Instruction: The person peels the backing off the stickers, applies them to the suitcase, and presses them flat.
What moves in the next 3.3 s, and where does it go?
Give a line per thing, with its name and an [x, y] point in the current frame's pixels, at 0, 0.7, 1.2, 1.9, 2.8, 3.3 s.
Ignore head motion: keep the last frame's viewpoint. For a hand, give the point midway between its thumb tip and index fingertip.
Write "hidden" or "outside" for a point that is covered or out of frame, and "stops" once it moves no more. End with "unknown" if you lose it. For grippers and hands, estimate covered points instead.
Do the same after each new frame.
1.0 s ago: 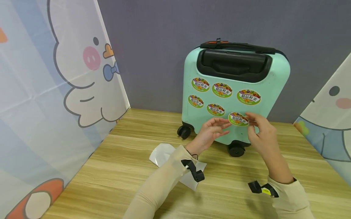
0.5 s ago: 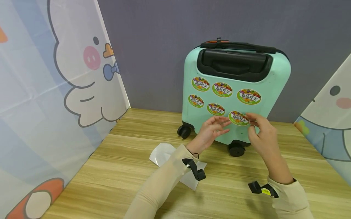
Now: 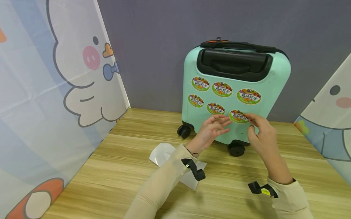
right hand: [254, 120] [254, 121] [255, 122] [256, 120] [251, 118] [248, 117]

